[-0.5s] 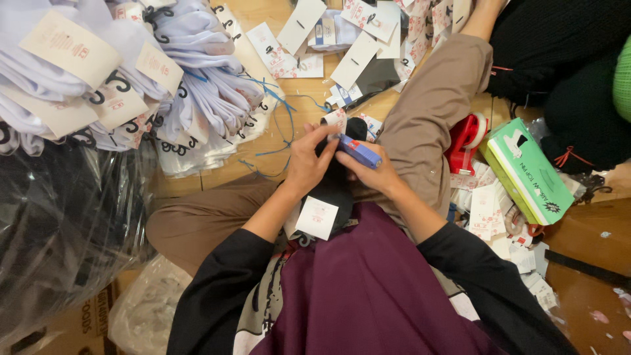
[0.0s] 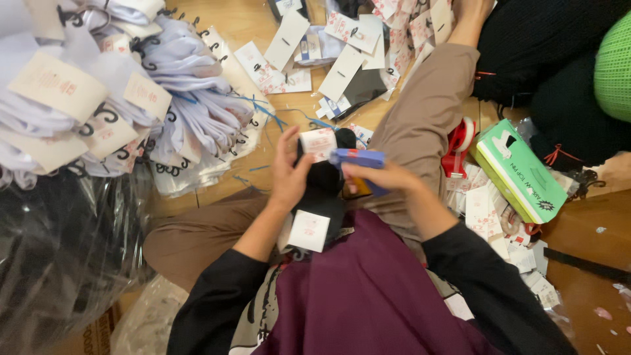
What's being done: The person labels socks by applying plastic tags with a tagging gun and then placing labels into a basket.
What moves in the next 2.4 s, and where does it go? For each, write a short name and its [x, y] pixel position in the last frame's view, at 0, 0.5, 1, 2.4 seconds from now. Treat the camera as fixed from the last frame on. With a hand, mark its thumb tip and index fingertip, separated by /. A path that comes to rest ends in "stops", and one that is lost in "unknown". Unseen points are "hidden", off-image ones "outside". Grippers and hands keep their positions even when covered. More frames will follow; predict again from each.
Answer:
blue tagging gun: [359, 159] [448, 7] [377, 63] [391, 65]
bunch of black socks with labels: [321, 192] [310, 188] [314, 197] [316, 210]
pile of floral paper labels: [412, 32] [412, 32] [407, 4] [349, 78]
left hand: [306, 153]/[292, 124] [319, 210]/[303, 216] [311, 189]/[306, 178] [316, 201]/[314, 195]
right hand: [344, 164]/[348, 179] [433, 22]/[440, 5] [373, 77]/[377, 63] [385, 82]/[397, 63]

